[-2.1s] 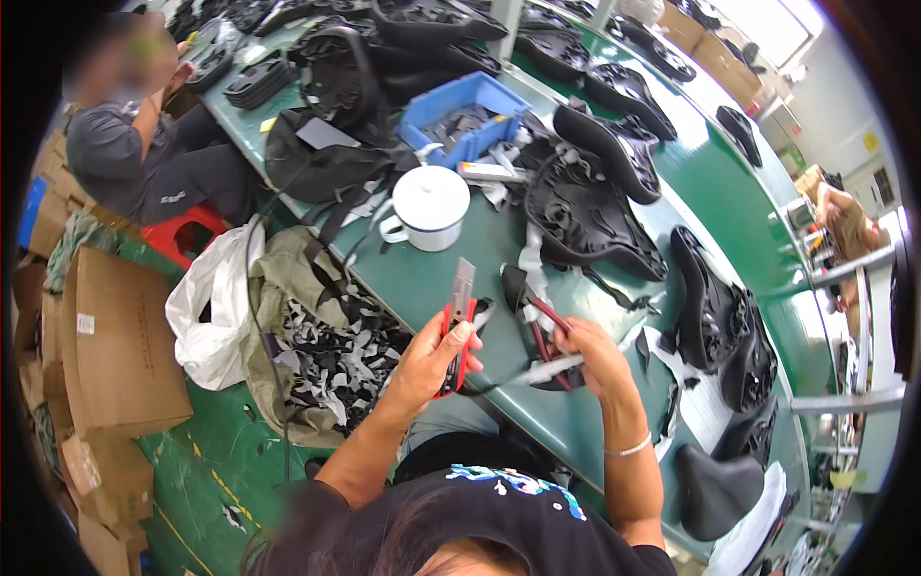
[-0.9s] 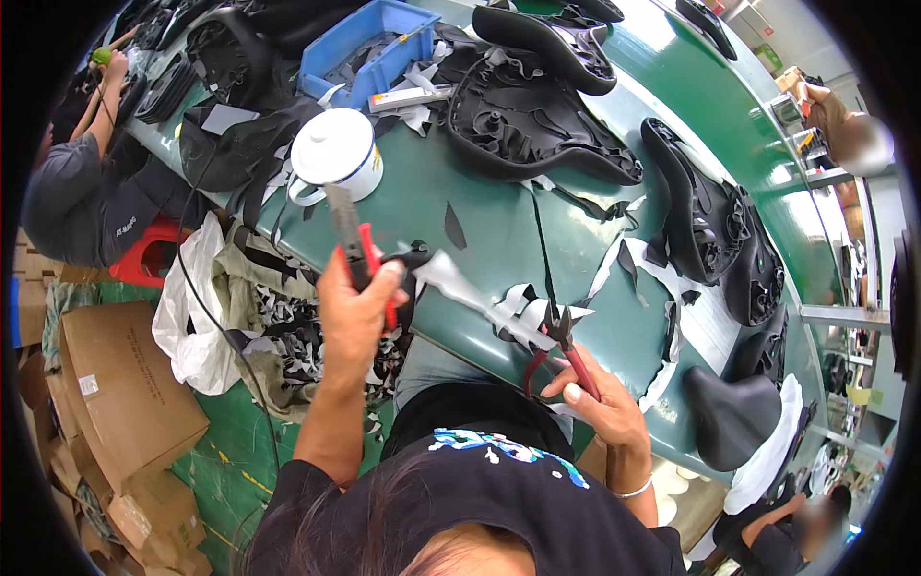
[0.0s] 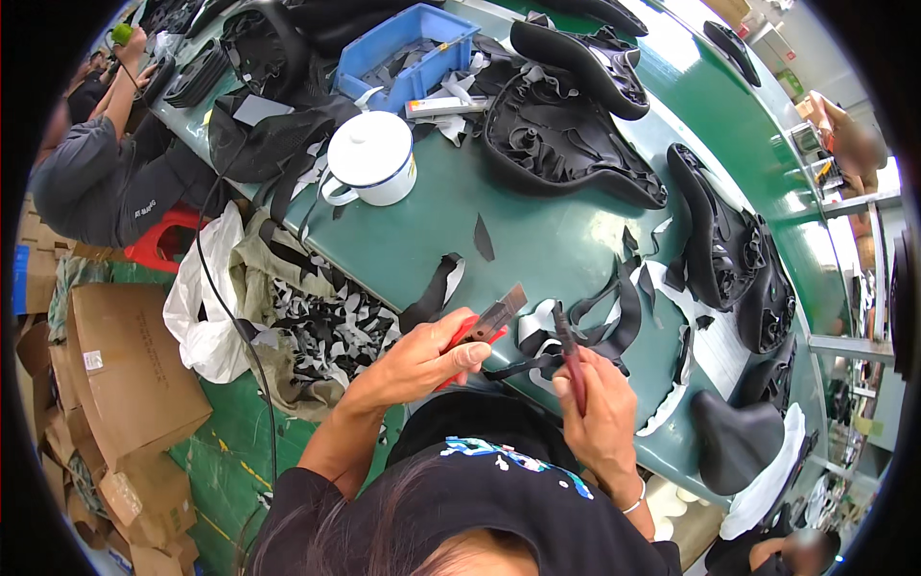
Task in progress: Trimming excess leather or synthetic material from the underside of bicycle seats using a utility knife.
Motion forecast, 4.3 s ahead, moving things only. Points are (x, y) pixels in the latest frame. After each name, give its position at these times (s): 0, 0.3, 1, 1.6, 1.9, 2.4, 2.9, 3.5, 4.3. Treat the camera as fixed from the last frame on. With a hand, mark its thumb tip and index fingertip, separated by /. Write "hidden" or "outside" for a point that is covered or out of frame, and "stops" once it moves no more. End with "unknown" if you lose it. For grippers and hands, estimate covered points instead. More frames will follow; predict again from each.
red utility knife: (475, 334) (485, 331) (447, 319) (427, 280) (628, 273) (729, 395) (687, 377) (684, 400) (656, 366)
red-handled pliers: (570, 357) (547, 359) (547, 303) (452, 130) (459, 162) stops
black bicycle seat: (717, 238) (717, 238) (717, 238) (717, 238) (717, 238) (697, 287) (608, 324) (575, 344) (553, 355)
left hand: (492, 348)/(489, 343) (499, 350)/(489, 345) (461, 321)/(468, 320) (411, 244)/(440, 249) (620, 240)/(621, 216) (692, 261)/(683, 238) (657, 286)/(636, 254) (585, 318)/(564, 275) (640, 343)/(627, 337)
right hand: (558, 381)/(572, 363) (536, 382)/(550, 364) (536, 348)/(540, 362) (425, 132)/(446, 131) (619, 280)/(619, 249) (731, 394)/(750, 378) (682, 388)/(680, 358) (652, 406)/(697, 379) (657, 394)/(667, 357)

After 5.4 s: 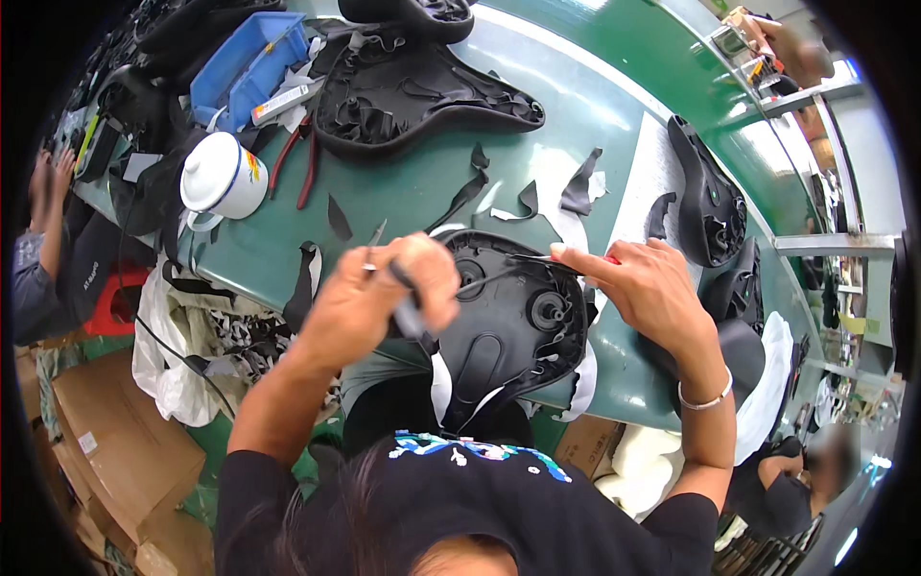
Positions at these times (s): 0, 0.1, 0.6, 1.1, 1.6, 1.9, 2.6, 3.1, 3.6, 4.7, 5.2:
red utility knife: (597, 262) (580, 271) (583, 274) (560, 390) (594, 254) (611, 307) (616, 353) (713, 250) (527, 362) (589, 341) (549, 323)
black bicycle seat: (501, 320) (491, 312) (489, 314) (482, 333) (466, 290) stops
black bicycle seat: (707, 199) (707, 199) (707, 199) (707, 199) (707, 199) (707, 199) (707, 199) (699, 186) (519, 261) (447, 308) (456, 329)
black leather strip: (407, 300) (385, 258) (546, 234) (450, 219) hidden hidden hidden hidden hidden hidden hidden
left hand: (382, 230)/(433, 269) (232, 213)/(291, 279) (550, 226)/(540, 239) (175, 5)/(190, 43) (349, 380)/(353, 337) (492, 345)/(499, 330) (463, 190)/(434, 190) (591, 133)/(573, 125) (491, 189)/(496, 193) (413, 238)/(396, 216) (516, 314)/(482, 310)
right hand: (600, 279)/(569, 248) (607, 306)/(580, 269) (601, 304)/(583, 256) (549, 416)/(569, 376) (553, 265)/(614, 224) (598, 312)/(626, 268) (616, 359)/(616, 324) (702, 235)/(701, 234) (524, 369)/(524, 351) (588, 341)/(614, 296) (570, 355)/(570, 309)

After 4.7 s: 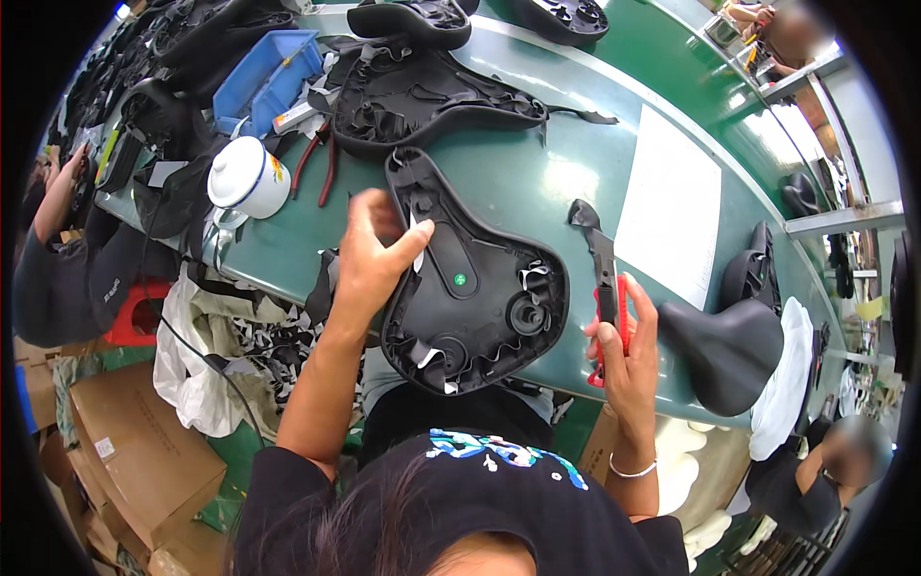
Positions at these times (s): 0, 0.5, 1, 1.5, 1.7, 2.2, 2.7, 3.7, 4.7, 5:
red utility knife: (609, 324) (568, 305) (568, 348) (548, 289) (567, 336) (577, 314) (571, 283) (565, 278) (568, 303) (574, 271)
black bicycle seat: (468, 288) (477, 305) (466, 301) (449, 297) (456, 308) (456, 308) (461, 282) (454, 296) stops
black leather strip: hidden hidden hidden hidden (494, 225) (548, 229) (530, 215) (510, 199) (321, 198) (503, 233)
left hand: (433, 222)/(418, 206) (536, 297)/(502, 293) (507, 286)/(470, 301) (477, 347)/(452, 347) (524, 262)/(513, 281) (546, 243)/(543, 214) (548, 233)/(519, 217) (506, 208)/(487, 195) (213, 130)/(232, 177) (472, 234)/(479, 221)
right hand: (607, 323)/(631, 278) (591, 339)/(588, 288) (575, 389)/(588, 336) (576, 326)/(551, 281) (580, 367)/(577, 315) (587, 343)/(592, 291) (580, 317)/(589, 267) (586, 312)/(583, 257) (598, 326)/(575, 275) (597, 301)/(574, 246)

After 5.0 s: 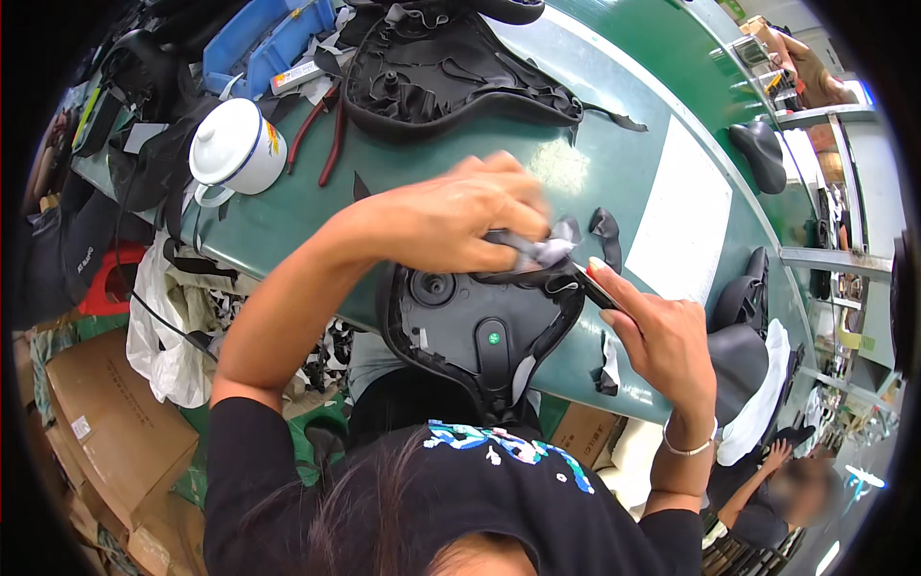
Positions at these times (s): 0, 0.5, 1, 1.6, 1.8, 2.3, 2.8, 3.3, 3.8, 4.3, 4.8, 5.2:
red utility knife: (594, 289) (613, 341) (744, 141) (724, 124) (744, 179) (607, 322) (500, 340) (437, 280) (382, 235) (471, 246) stops
black bicycle seat: (758, 154) (758, 154) (758, 154) (750, 130) (730, 131) (680, 252) stops
black bicycle seat: (482, 7) (482, 7) (482, 7) (482, 7) (482, 7) (482, 7) (482, 7) (482, 7) (482, 7) outside outside outside
plastic spare blade case: (298, 76) (298, 76) (298, 76) (298, 76) (298, 76) (298, 76) (298, 76) (298, 76) (298, 76) (298, 76) (352, 41) (363, 24)
black leather strip: (535, 248) (435, 127) (394, 319) hidden hidden hidden hidden hidden hidden hidden hidden hidden
left hand: (502, 244)/(511, 230) (391, 109)/(435, 129) (406, 350)/(401, 319) (554, 227)/(538, 232) (552, 223)/(535, 227) (599, 299)/(575, 287) (490, 233)/(527, 284) (407, 187)/(468, 240) (334, 153)/(408, 187) (404, 161)/(395, 163) (348, 63)/(337, 49) (334, 56)/(341, 30)
right hand: (611, 322)/(601, 266) (577, 355)/(618, 304) (735, 117)/(733, 125) (728, 113)/(733, 114) (741, 166)/(746, 158) (626, 291)/(613, 270) (518, 303)/(494, 275) (470, 313)/(445, 308) (476, 273)/(465, 295) outside (399, 105)/(415, 69) (419, 31)/(432, 24)

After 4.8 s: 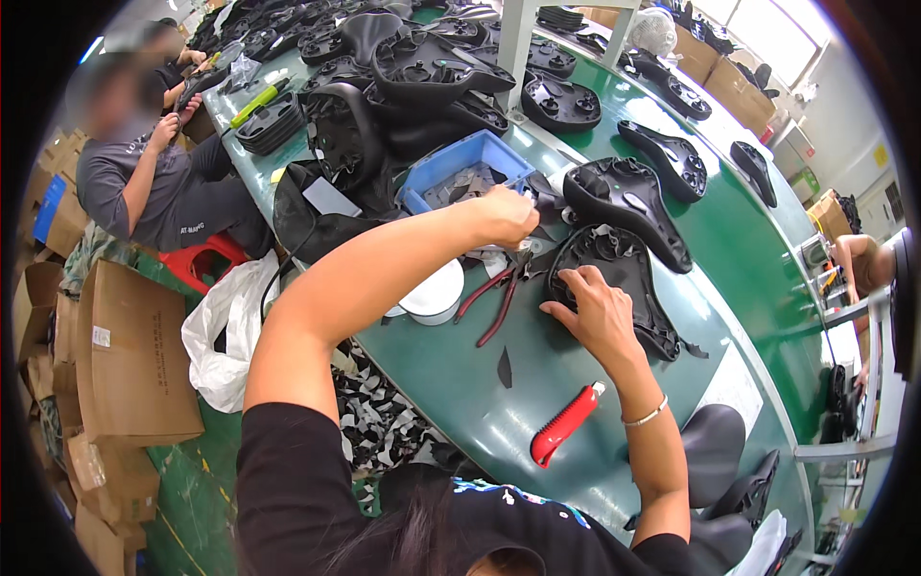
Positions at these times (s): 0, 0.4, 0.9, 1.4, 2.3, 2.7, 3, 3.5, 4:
plastic spare blade case: (527, 230) (543, 224) (573, 294) (537, 351) hidden hidden hidden hidden hidden
long snap-off blade: hidden hidden hidden (635, 360) (568, 387) (612, 417) (610, 424) stops
left hand: (516, 245)/(510, 227) (512, 240)/(522, 217) (538, 295)/(566, 265) (508, 359)/(527, 324) (598, 401)/(599, 407) (639, 434)/(638, 439) (631, 443)/(630, 446) (626, 448)/(626, 451) (627, 457)/(623, 454)
right hand: (549, 308)/(567, 282) (585, 261)/(592, 253) (581, 284)/(577, 295) (666, 380)/(656, 392) (585, 445)/(590, 422) (611, 460)/(606, 455) (607, 472)/(603, 461) (608, 478)/(603, 464) (599, 485)/(599, 467)

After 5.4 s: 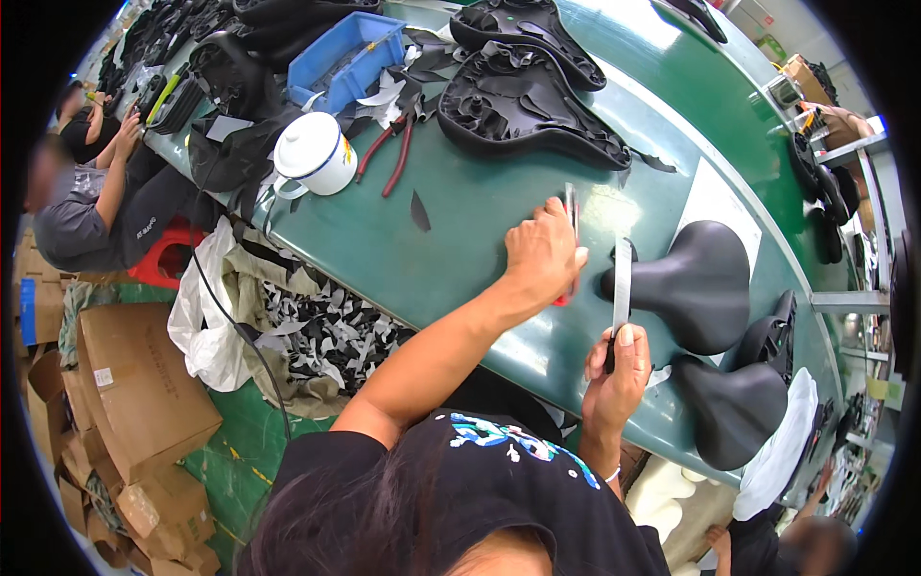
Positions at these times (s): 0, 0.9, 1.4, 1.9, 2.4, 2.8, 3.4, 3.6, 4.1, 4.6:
red utility knife: (568, 252) (506, 238) (518, 251) (581, 196) (615, 278) (640, 291) (570, 296) (557, 342) (687, 251) (557, 277)
black bicycle seat: (518, 107) (518, 107) (518, 107) (547, 124) (507, 262) (475, 245) (476, 254) (467, 272) (463, 294) (469, 294)
long snap-off blade: (622, 285) (537, 296) (519, 244) (601, 162) (578, 279) (635, 254) (562, 279) (556, 325) (714, 227) (547, 270)
left hand: (581, 246)/(547, 207) (477, 196)/(520, 199) (501, 222)/(544, 221) (488, 118)/(455, 97) (490, 210)/(495, 182) (450, 161)/(451, 166) (473, 175)/(464, 185) (442, 198)/(437, 206) (421, 227)/(390, 204) (512, 239)/(487, 232)
right hand: (629, 329)/(610, 336) (572, 335)/(556, 336) (528, 303)/(556, 233) (572, 188)/(582, 172) (607, 286)/(609, 236) (631, 304)/(638, 272) (578, 346)/(574, 292) (556, 375)/(576, 323) (667, 247)/(679, 220) (596, 337)/(580, 280)

